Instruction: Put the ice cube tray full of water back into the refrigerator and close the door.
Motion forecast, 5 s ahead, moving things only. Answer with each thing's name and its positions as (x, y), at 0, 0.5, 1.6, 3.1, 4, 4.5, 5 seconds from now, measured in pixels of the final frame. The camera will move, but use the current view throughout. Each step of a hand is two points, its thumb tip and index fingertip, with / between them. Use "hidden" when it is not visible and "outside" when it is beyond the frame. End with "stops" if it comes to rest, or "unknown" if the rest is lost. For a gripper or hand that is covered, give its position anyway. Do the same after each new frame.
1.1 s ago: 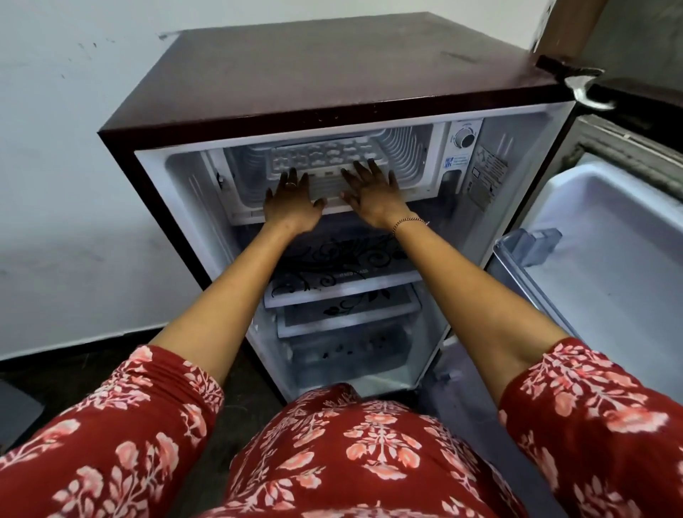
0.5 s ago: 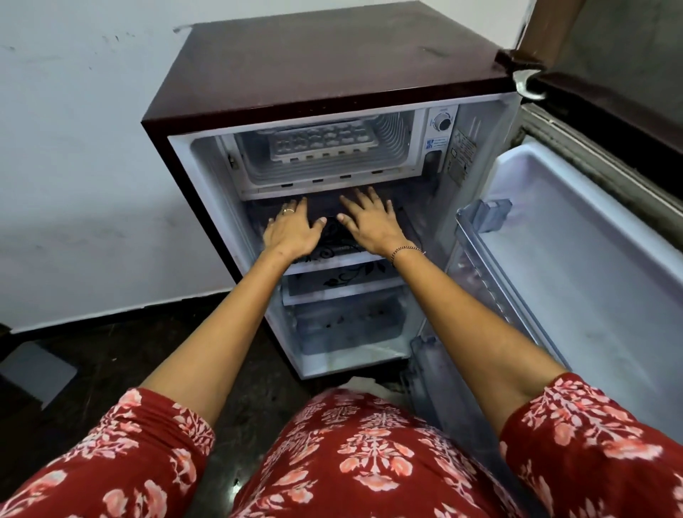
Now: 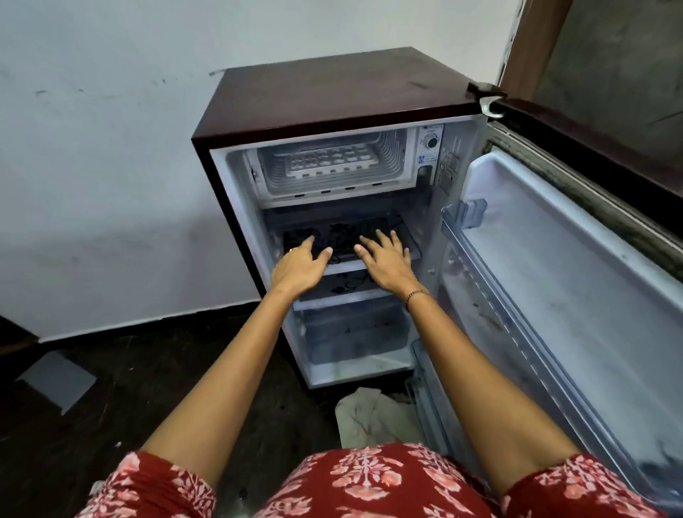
maroon refrigerator door: (539, 299) (539, 299) (558, 383) (464, 361) (385, 289) (362, 260) (360, 253)
left hand: (329, 246)/(310, 232) (357, 365)/(336, 342) outside (594, 351)/(552, 280) (238, 224)/(232, 196) (238, 249)/(211, 214) (236, 245)/(260, 259)
right hand: (357, 246)/(362, 238) (389, 350)/(389, 332) outside (588, 361)/(553, 332) (266, 247)/(273, 209) (245, 303)/(263, 274) (246, 302)/(252, 289)

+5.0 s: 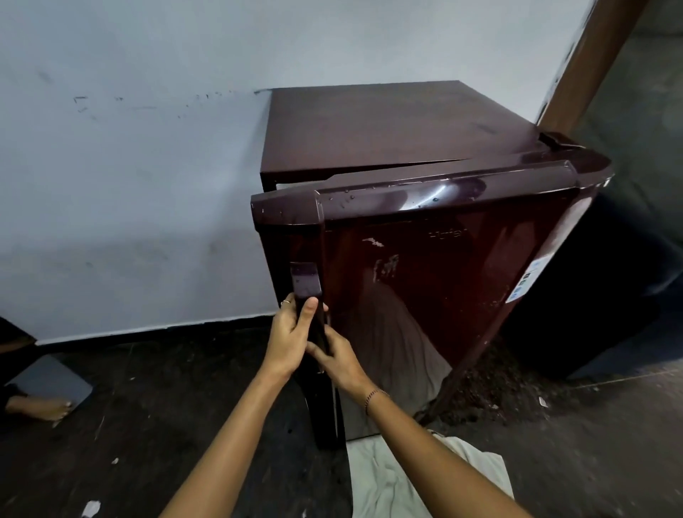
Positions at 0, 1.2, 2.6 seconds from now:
maroon refrigerator door: (411, 294) (411, 271) (403, 283)
left hand: (315, 297)/(324, 302) (304, 278)/(320, 293) (323, 357)/(304, 344)
right hand: (301, 345)/(304, 328) (301, 330)/(309, 294) (329, 375)/(346, 358)

